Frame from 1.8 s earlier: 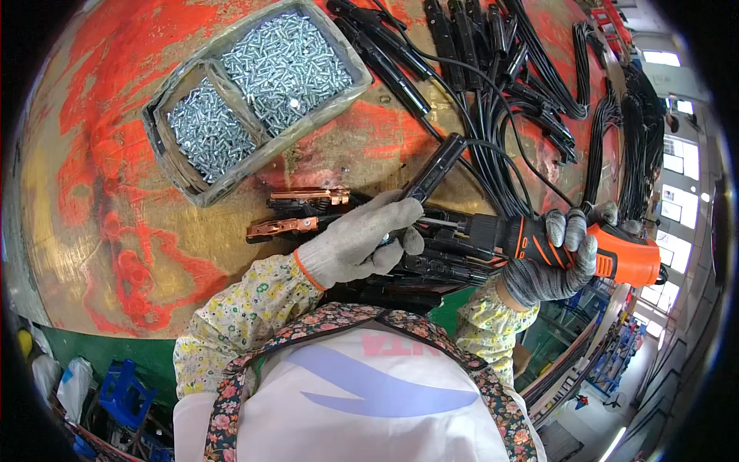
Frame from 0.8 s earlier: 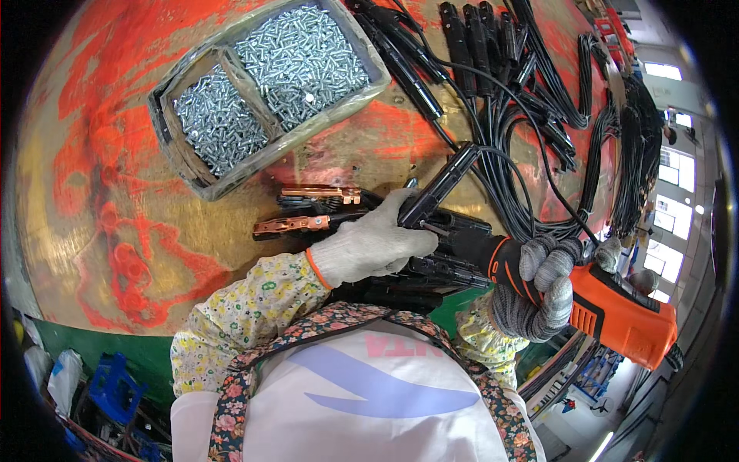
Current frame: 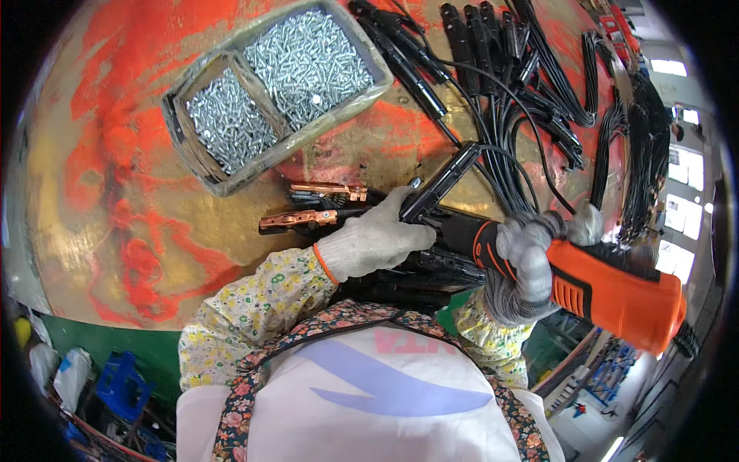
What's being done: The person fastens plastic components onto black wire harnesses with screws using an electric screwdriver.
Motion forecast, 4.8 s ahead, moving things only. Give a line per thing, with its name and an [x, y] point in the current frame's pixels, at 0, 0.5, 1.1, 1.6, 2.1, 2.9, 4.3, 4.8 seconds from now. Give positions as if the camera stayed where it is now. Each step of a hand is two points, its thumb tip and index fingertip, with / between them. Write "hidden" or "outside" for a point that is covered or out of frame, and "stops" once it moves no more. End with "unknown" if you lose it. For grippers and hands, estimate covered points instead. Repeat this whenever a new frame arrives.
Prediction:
orange and black electric screwdriver: [560, 271] [602, 209] [553, 168] [552, 181] [552, 181] [552, 181] [552, 181] [540, 171]
black clamp handle with cable: [430, 194] [415, 176] [420, 77] stops
black clamp handle with cable: hidden [475, 257] [475, 257] [422, 238] [447, 257] [541, 263] [496, 217] [480, 220]
left hand: [435, 240]/[422, 208] [415, 203]/[425, 157] [409, 86]/[435, 68] [313, 244]/[324, 229] [309, 265]/[321, 249] [416, 198]/[415, 221] [422, 248]/[412, 189] [412, 248]/[404, 215]
right hand: [525, 239]/[545, 205] [584, 202]/[602, 181] [537, 183]/[549, 163] [464, 228]/[471, 206] [442, 241]/[448, 205] [474, 252]/[494, 225] [518, 191]/[507, 165] [529, 177]/[543, 162]

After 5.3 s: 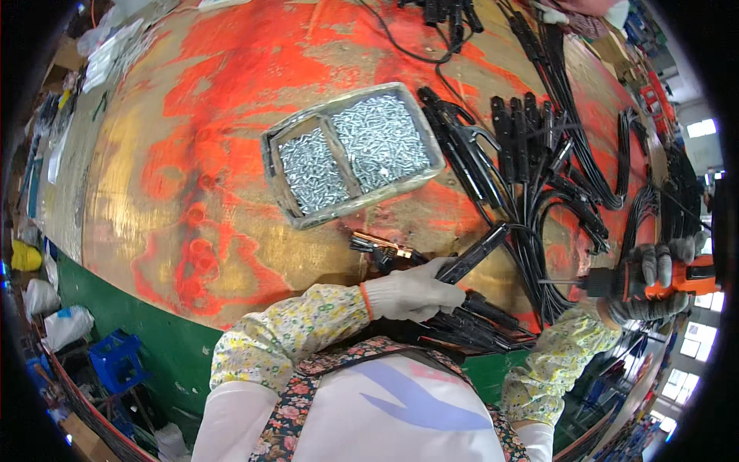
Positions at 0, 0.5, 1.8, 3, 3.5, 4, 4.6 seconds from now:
orange and black electric screwdriver: [652, 278] [458, 116] [395, 105] [543, 306] [521, 323] [524, 321] [472, 119]
black clamp handle with cable: [462, 263] [465, 266] [461, 265] [457, 253] [453, 256] [451, 255] [464, 247]
left hand: [464, 301]/[461, 274] [465, 296]/[463, 264] [472, 290]/[469, 267] [437, 225]/[455, 276] [444, 227]/[450, 280] [440, 226]/[448, 277] [453, 247]/[465, 266]
right hand: [678, 301]/[694, 237] [513, 90]/[507, 47] [448, 60]/[433, 56] [577, 317]/[632, 286] [534, 341]/[577, 297] [521, 333]/[554, 298] [476, 96]/[496, 51]

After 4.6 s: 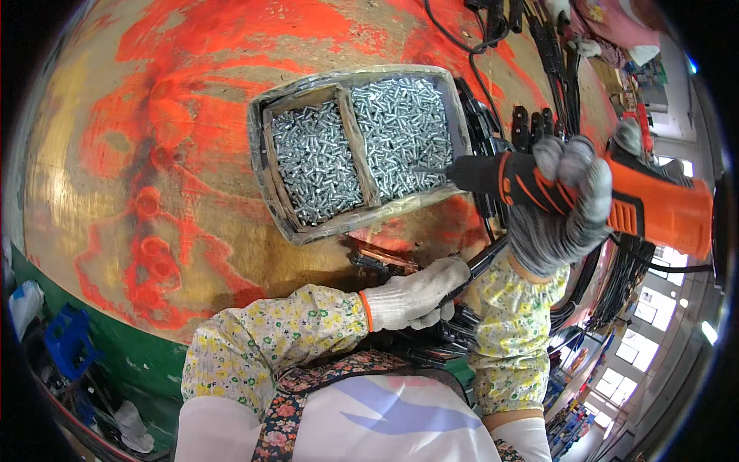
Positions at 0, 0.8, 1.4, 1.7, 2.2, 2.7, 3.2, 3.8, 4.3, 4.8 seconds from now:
orange and black electric screwdriver: [577, 191] [545, 156] [594, 216] [603, 298] [562, 318] [560, 314] [570, 330] [567, 346] stops
black clamp handle with cable: [473, 268] [456, 291] [470, 273] [470, 271] [469, 269] stops
left hand: [467, 270]/[467, 283] [471, 269]/[473, 273] [471, 310]/[459, 272] [466, 318]/[466, 278] [473, 318]/[461, 282] [468, 321]/[461, 282] [469, 316]/[456, 279] [469, 316]/[456, 278] [470, 316]/[455, 278] [465, 315]/[450, 281]
right hand: [598, 175]/[614, 121] [526, 117]/[558, 79] [639, 214]/[648, 168] [649, 304]/[666, 274] [592, 316]/[596, 300] [588, 313]/[594, 296] [591, 333]/[605, 314] [591, 352]/[584, 338] [592, 353]/[602, 327] [575, 346]/[618, 308]

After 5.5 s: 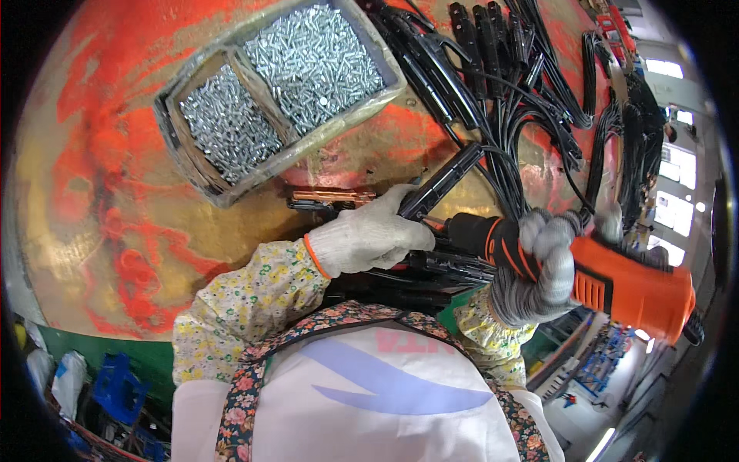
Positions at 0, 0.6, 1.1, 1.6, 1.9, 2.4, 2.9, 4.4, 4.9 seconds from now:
orange and black electric screwdriver: [566, 266] [615, 203] [584, 217] [584, 217] [584, 217] [584, 217] [584, 217] [534, 180] [644, 203]
black clamp handle with cable: [431, 192] [419, 71] [435, 66] stops
black clamp handle with cable: hidden [421, 230] [425, 224] [410, 219] [389, 219] [413, 242] [461, 232] [405, 199] [419, 197]
left hand: [434, 247]/[423, 212] [411, 60]/[434, 54] [370, 197]/[392, 181] [346, 236]/[373, 218] [356, 246]/[390, 216] [399, 253]/[438, 215] [449, 242]/[447, 275] [420, 266]/[401, 218] [435, 253]/[416, 214]
right hand: [568, 257]/[589, 228] [582, 184]/[601, 177] [519, 241]/[527, 221] [480, 264]/[493, 233] [470, 244]/[484, 209] [470, 241]/[467, 227] [556, 185]/[535, 162] [523, 190]/[551, 168] [649, 200]/[643, 177]

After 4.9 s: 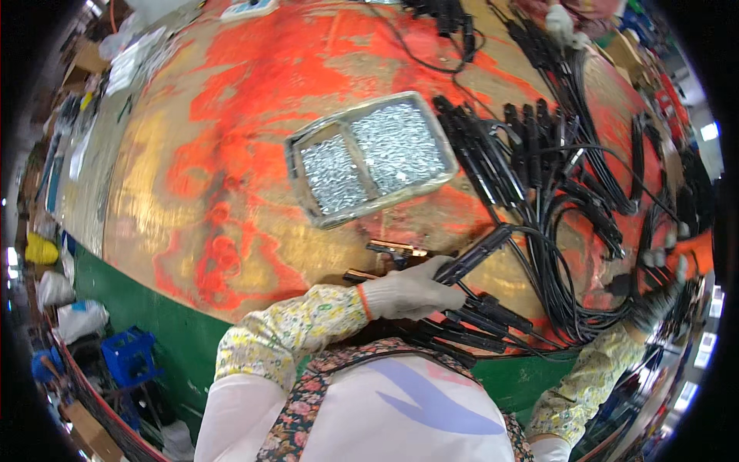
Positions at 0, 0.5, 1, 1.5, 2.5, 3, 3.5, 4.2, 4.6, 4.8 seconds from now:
orange and black electric screwdriver: [670, 263] [498, 145] [363, 143] [409, 134] [552, 279] [538, 323] [532, 344] [454, 122] [445, 121] [457, 128]
left hand: [464, 300]/[459, 275] [459, 294]/[463, 263] [460, 313]/[478, 297] [463, 301]/[476, 279] [441, 236]/[464, 263] [446, 275]/[458, 266] [445, 236]/[454, 277] [467, 291]/[465, 265] stops
right hand: [673, 257]/[668, 237] [545, 108]/[518, 67] [379, 124]/[368, 117] [431, 99]/[428, 78] [579, 261]/[589, 240] [540, 318]/[605, 273] [504, 332]/[535, 292] [466, 109]/[458, 107] [450, 107]/[449, 109] [466, 111]/[457, 110]

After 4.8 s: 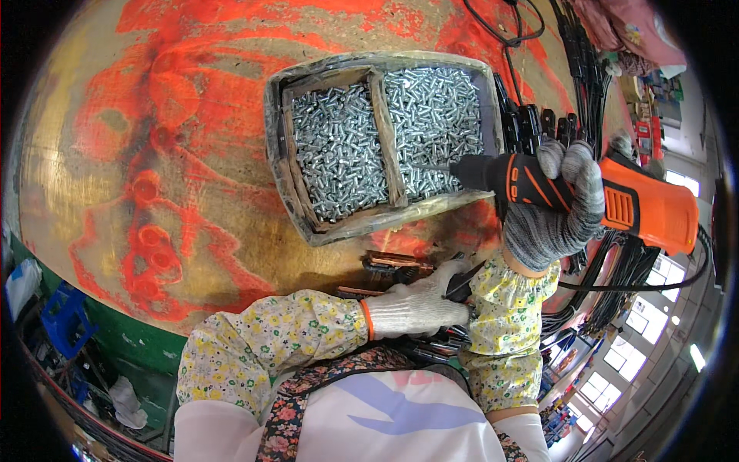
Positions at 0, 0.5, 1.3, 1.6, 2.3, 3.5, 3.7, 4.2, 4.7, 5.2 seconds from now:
orange and black electric screwdriver: [572, 188] [575, 191] [569, 337] [565, 338] [561, 368] [588, 275] [576, 259] [552, 257] [553, 276] [553, 276]
black clamp handle with cable: [461, 284] [462, 282] [478, 272] [478, 271] [470, 274] [533, 165] [553, 164] [534, 173] [554, 180] [554, 180]
left hand: [473, 318]/[459, 269] [470, 320]/[460, 269] [475, 323]/[467, 286] [475, 322]/[464, 284] [463, 320]/[453, 282] [540, 141]/[550, 142] [555, 148]/[561, 138] [540, 174]/[543, 140] [386, 278]/[401, 265] [409, 281]/[427, 279]
right hand: [591, 178]/[580, 165] [598, 190]/[598, 165] [598, 345]/[621, 320] [586, 342]/[609, 309] [559, 368]/[591, 345] [579, 265]/[596, 263] [561, 253]/[590, 242] [538, 257]/[566, 241] [475, 326]/[488, 309] [484, 312]/[498, 293]

